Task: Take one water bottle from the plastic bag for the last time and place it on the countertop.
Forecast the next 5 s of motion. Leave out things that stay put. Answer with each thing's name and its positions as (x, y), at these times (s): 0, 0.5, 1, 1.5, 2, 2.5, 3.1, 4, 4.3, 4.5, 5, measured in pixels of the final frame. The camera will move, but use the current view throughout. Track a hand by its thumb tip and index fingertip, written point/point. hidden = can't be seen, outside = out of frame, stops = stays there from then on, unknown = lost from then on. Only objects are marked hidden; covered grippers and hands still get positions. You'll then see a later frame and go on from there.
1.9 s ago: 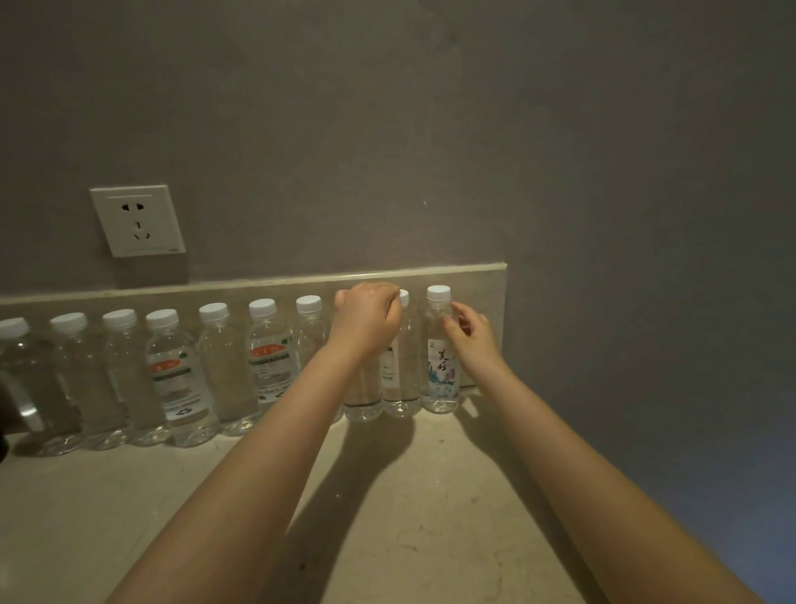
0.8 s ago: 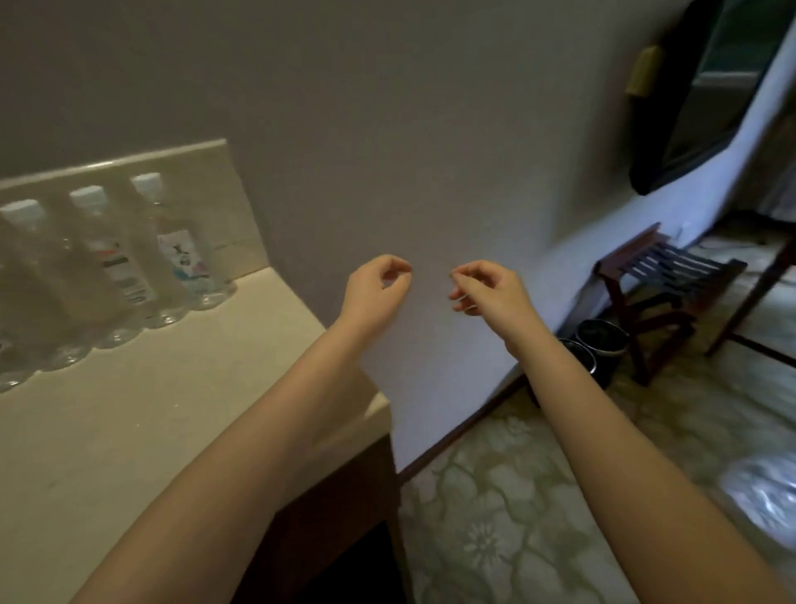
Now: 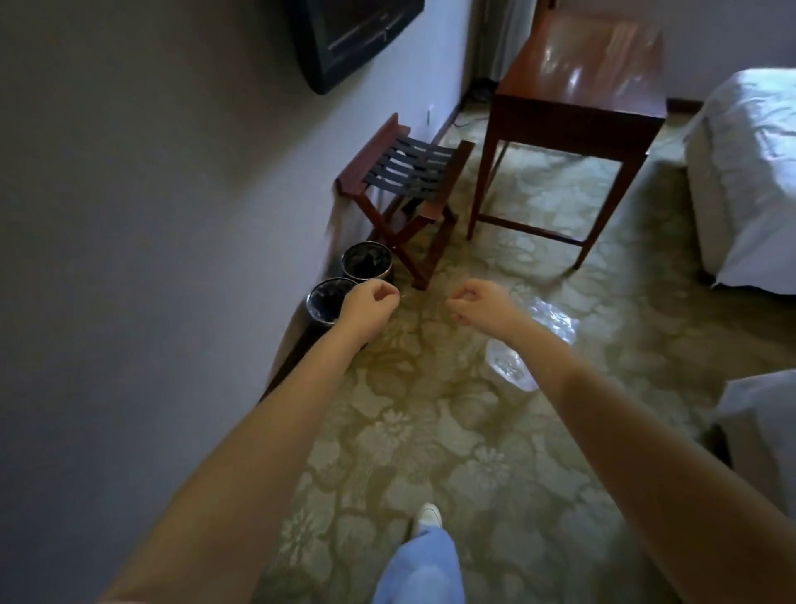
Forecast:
clear plastic bag: (529, 347) (529, 347) (529, 347) (529, 347) (538, 340) (536, 338) (538, 340) (543, 336) (543, 336) (543, 336) hidden
clear water bottle with white cap: hidden hidden hidden hidden hidden (519, 342) (521, 345) (549, 227) (537, 189) (525, 205) outside
left hand: (396, 295)/(400, 295) (491, 238)/(493, 239) (549, 257)/(550, 259) (528, 328)/(528, 331) (516, 317)/(510, 312) (506, 319)/(506, 312) (506, 326)/(511, 320) (547, 241)/(517, 229) (555, 207)/(521, 202) (537, 221)/(515, 221) (413, 598)/outside
right hand: (444, 300)/(446, 302) (527, 244)/(528, 244) (582, 255)/(579, 259) (540, 329)/(541, 334) (526, 332)/(523, 330) (516, 336)/(515, 332) (521, 349)/(516, 339) (539, 211)/(542, 212) (533, 152)/(533, 158) (512, 162)/(513, 163) outside

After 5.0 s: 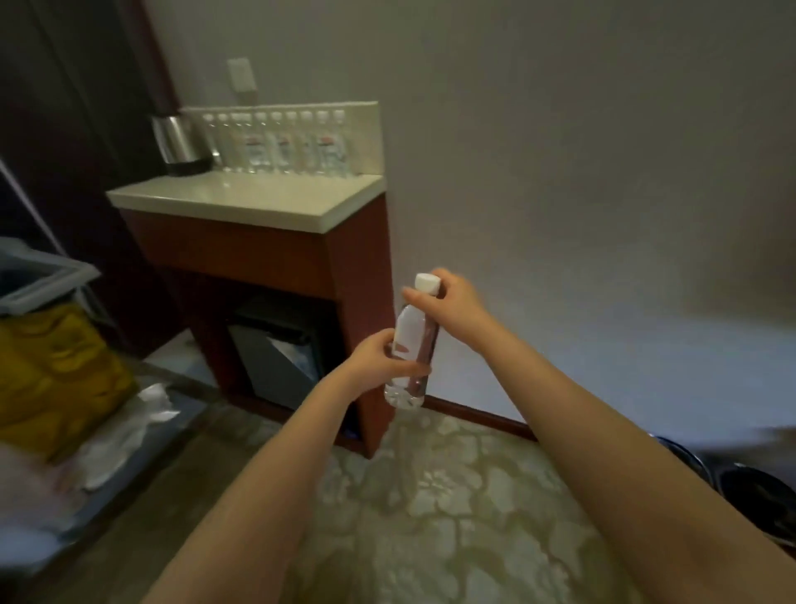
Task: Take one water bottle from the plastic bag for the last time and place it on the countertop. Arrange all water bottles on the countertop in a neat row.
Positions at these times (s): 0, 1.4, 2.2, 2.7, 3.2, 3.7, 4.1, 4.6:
clear water bottle with white cap: (414, 342) (296, 138) (357, 146) stops
left hand: (429, 369)/(418, 348) (299, 152)/(304, 145) (336, 117)/(340, 110) (347, 116)/(340, 121) (345, 119)/(347, 118) (346, 121)/(335, 118) stops
right hand: (401, 290)/(421, 297) (279, 108)/(296, 112) (351, 116)/(360, 124) (353, 116)/(355, 114) (353, 119)/(358, 117) (357, 120)/(357, 114) (353, 119)/(362, 117) (356, 121)/(364, 118)

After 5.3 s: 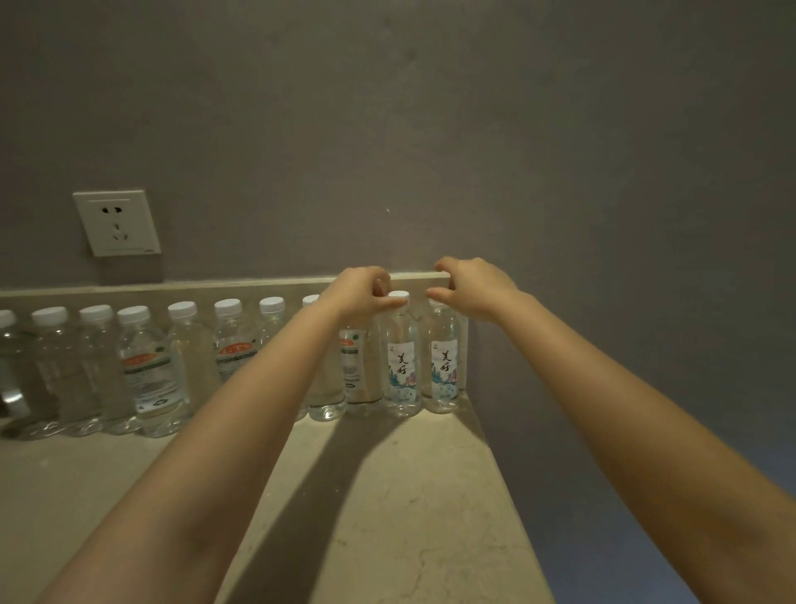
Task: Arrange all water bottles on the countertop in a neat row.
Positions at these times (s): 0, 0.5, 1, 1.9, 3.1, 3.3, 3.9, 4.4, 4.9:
left hand: (407, 298)/(391, 287) (319, 289)/(300, 296) (329, 306)/(306, 309) (333, 302)/(301, 307) (328, 310)/(305, 311) (321, 311)/(317, 309) (324, 320)/(306, 308) (326, 320)/(308, 309) (222, 277)/(212, 278)
right hand: (426, 289)/(436, 268) (352, 309)/(344, 295) (351, 308)/(355, 301) (342, 306)/(352, 302) (356, 305)/(354, 299) (355, 305)/(352, 298) (358, 314)/(347, 291) (361, 314)/(347, 292) (303, 294)/(301, 272)

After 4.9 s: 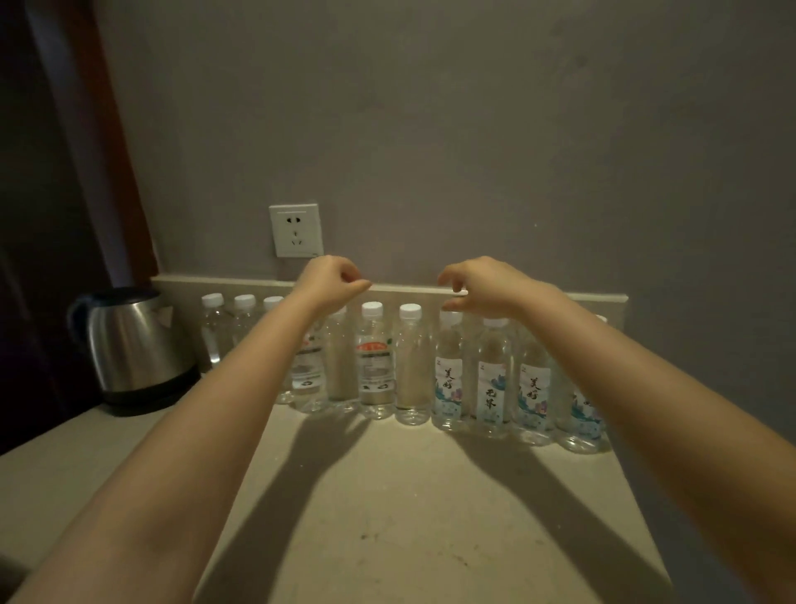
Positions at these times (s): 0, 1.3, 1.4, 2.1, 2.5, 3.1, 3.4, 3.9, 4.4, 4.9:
clear water bottle with white cap: (307, 361) (307, 361) (307, 361) (307, 361) (307, 361) (307, 361) (307, 361) (307, 361) (194, 335) (189, 341)
left hand: (370, 281)/(361, 282) (386, 307)/(365, 316) (387, 309)/(364, 317) (391, 306)/(361, 311) (375, 317)/(384, 303) (386, 312)/(357, 311) (384, 318)/(358, 312) (357, 279)/(346, 286) (316, 312)/(287, 309) (314, 316)/(293, 309)
right hand: (440, 304)/(438, 282) (401, 318)/(404, 307) (409, 319)/(400, 307) (406, 319)/(398, 306) (407, 319)/(397, 307) (404, 315)/(401, 304) (411, 325)/(402, 303) (383, 299)/(391, 269) (333, 310)/(332, 304) (338, 314)/(338, 300)

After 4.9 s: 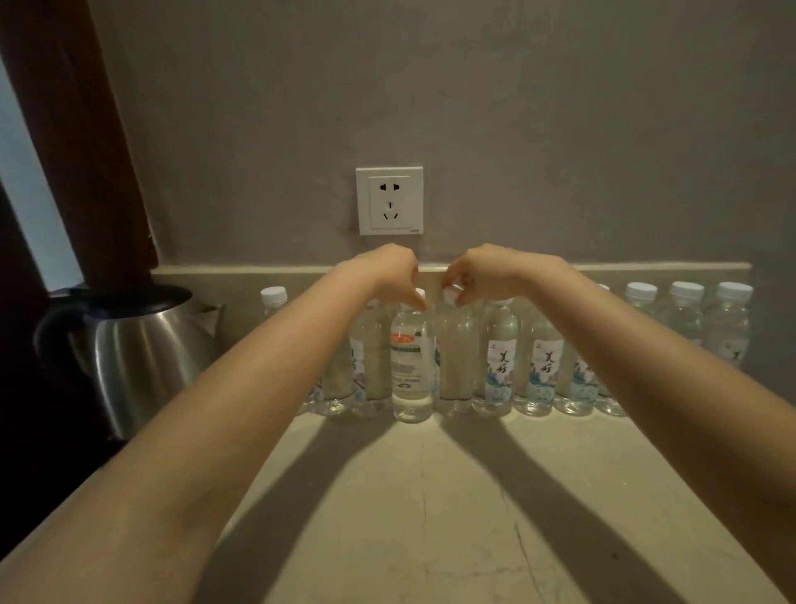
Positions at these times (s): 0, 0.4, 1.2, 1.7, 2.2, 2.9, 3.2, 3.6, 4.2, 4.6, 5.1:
clear water bottle with white cap: (333, 371) (333, 371) (333, 371) (333, 371) (333, 371) (333, 371) (333, 371) (333, 371) (318, 353) stops
left hand: (424, 306)/(400, 299) (415, 305)/(398, 294) (428, 296)/(399, 287) (435, 289)/(397, 284) (413, 295)/(412, 294) (420, 301)/(399, 292) (422, 303)/(396, 297) (324, 252)/(310, 257) (342, 292)/(323, 291) (332, 294)/(327, 295) (334, 304)/(320, 297)
right hand: (456, 302)/(440, 285) (449, 304)/(447, 289) (448, 299)/(458, 294) (451, 304)/(454, 291) (452, 303)/(457, 293) (450, 305)/(462, 289) (448, 305)/(460, 286) (361, 283)/(373, 262) (353, 295)/(378, 293) (362, 301)/(359, 285) (361, 307)/(361, 285)

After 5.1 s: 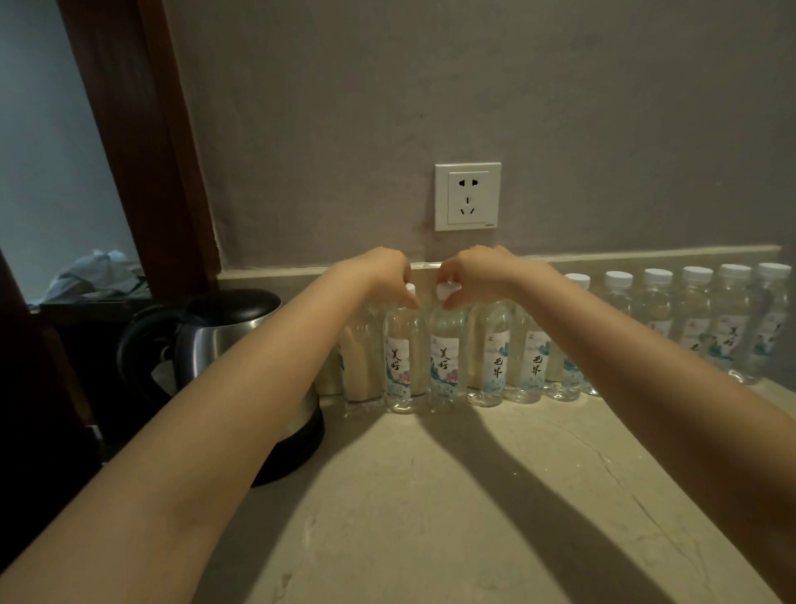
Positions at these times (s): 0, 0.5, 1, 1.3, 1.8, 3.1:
left hand: (416, 301)/(396, 295) (417, 301)/(391, 292) (361, 259)/(346, 249) (360, 305)/(356, 289) (380, 295)/(345, 295) (374, 309)/(351, 301)
right hand: (442, 303)/(434, 281) (448, 304)/(434, 278) (393, 278)/(390, 256) (390, 296)/(393, 287) (395, 302)/(393, 285) (400, 304)/(390, 282)

